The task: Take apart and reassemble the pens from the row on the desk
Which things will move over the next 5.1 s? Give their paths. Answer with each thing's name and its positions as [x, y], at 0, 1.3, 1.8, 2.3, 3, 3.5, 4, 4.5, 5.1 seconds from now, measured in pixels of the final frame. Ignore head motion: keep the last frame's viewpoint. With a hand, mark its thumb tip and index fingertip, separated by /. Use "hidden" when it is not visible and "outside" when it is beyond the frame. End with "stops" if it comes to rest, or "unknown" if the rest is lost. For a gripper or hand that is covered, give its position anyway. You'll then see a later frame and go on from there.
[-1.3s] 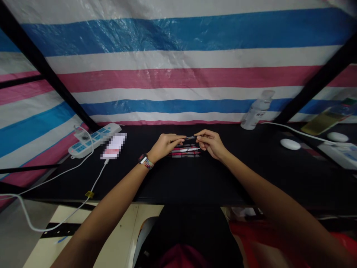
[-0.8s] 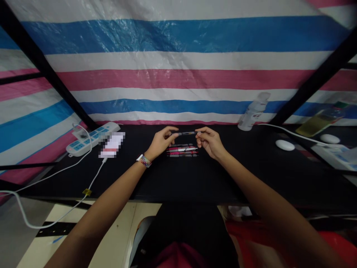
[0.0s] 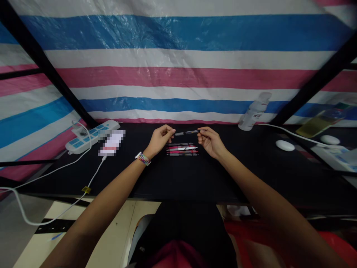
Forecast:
left hand: [176, 131]/[174, 132] [175, 131]/[175, 132] [170, 127]/[170, 126] [168, 126]/[168, 127] [168, 123]/[168, 131] [170, 126]/[169, 132] [177, 134]/[175, 133] [175, 131]/[177, 131] [176, 129]/[173, 139]

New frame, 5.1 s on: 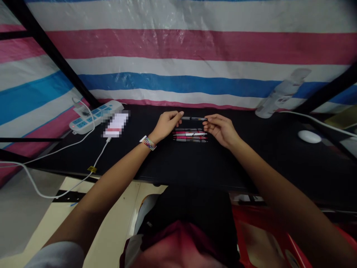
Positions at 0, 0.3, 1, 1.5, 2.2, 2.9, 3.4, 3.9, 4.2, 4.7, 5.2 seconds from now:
black and grey pen: [193, 118] [195, 120] [195, 122] [197, 122] [198, 122] [200, 123] [202, 121] stops
left hand: [185, 111]/[180, 123] [187, 116]/[182, 121] [186, 120]/[184, 119] [186, 122]/[184, 119] [186, 123]/[184, 120] [187, 125]/[186, 121] [188, 121]/[188, 119] stops
right hand: [206, 119]/[207, 118] [208, 119]/[208, 117] [208, 119]/[209, 118] [212, 116]/[208, 115] [214, 115]/[207, 112] [215, 113]/[210, 111] [217, 112]/[211, 108] [219, 112]/[211, 107] [219, 111]/[210, 107] [217, 112]/[212, 108] [219, 110]/[211, 106]

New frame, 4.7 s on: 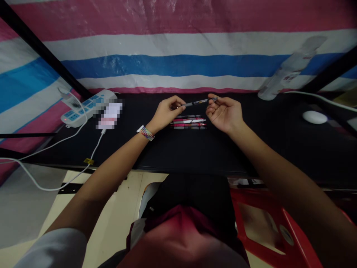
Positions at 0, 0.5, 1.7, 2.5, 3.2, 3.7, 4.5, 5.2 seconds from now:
black and grey pen: [199, 102] [199, 101] [190, 110] stops
black and grey pen: [188, 127] [188, 127] [188, 127] [188, 127] [188, 127] [186, 133] [195, 105] [193, 104]
left hand: [185, 107]/[186, 106] [184, 107]/[185, 106] [181, 109]/[181, 109] [181, 107]/[181, 110] [182, 104]/[186, 108] [180, 101]/[183, 107] [188, 106]/[190, 106] [183, 103]/[185, 105]
right hand: [216, 95]/[210, 91] [218, 93]/[210, 89] [198, 109]/[195, 110] [201, 108]/[195, 105] [195, 114]/[191, 117] [186, 132]/[186, 132] [204, 98]/[203, 106] [201, 102]/[203, 102]

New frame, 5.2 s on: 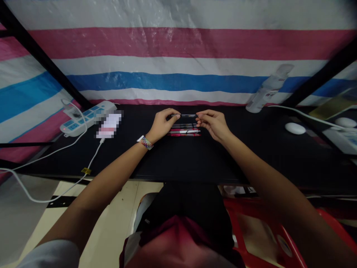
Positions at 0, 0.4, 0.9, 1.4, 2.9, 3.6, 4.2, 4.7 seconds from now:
black and grey pen: [188, 116] [187, 117] [186, 114] [186, 111] [187, 110] [187, 109] [187, 109] [187, 114]
left hand: [179, 115]/[181, 116] [179, 114]/[180, 119] [176, 107]/[176, 120] [178, 111]/[176, 112] [171, 102]/[168, 113] [169, 100]/[167, 112] [169, 100]/[167, 113] [177, 111]/[173, 117]
right hand: [196, 114]/[198, 114] [196, 116]/[196, 115] [197, 113]/[198, 112] [199, 111]/[201, 111] [209, 109]/[209, 108] [210, 110]/[209, 108] [210, 110]/[208, 109] [200, 113]/[200, 112]

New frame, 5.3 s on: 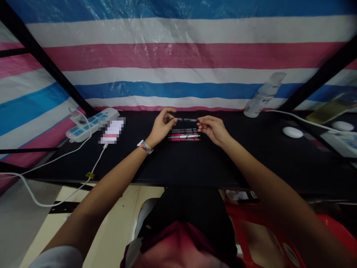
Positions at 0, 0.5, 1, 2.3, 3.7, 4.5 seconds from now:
left hand: [178, 119]/[176, 113] [181, 122]/[178, 113] [179, 119]/[179, 121] stops
right hand: [198, 120]/[199, 119] [198, 120]/[199, 119] [197, 120]/[200, 120] [206, 117]/[201, 114] [209, 114]/[202, 111] [208, 114]/[200, 111]

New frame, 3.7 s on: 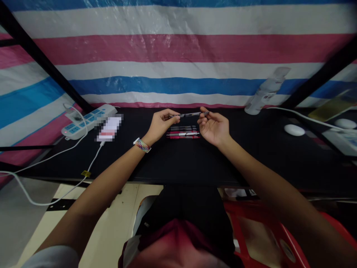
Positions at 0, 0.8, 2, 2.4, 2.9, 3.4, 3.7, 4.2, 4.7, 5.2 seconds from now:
black and grey pen: [191, 115] [190, 115] [185, 121] [184, 124] stops
left hand: [181, 117]/[179, 116] [182, 117]/[179, 116] [176, 120]/[177, 120] [176, 123]/[177, 125] [176, 118]/[176, 121] [175, 117]/[179, 121] [176, 117]/[179, 122] [175, 118]/[178, 123] [175, 119]/[178, 123] [178, 118]/[179, 124]
right hand: [208, 111]/[201, 108] [207, 110]/[200, 108] [195, 120]/[192, 119] [194, 123]/[190, 124] [196, 114]/[189, 117] [191, 114]/[186, 120] [190, 119]/[187, 122] [184, 135]/[184, 138] [183, 141]/[184, 141] [183, 141]/[185, 142]

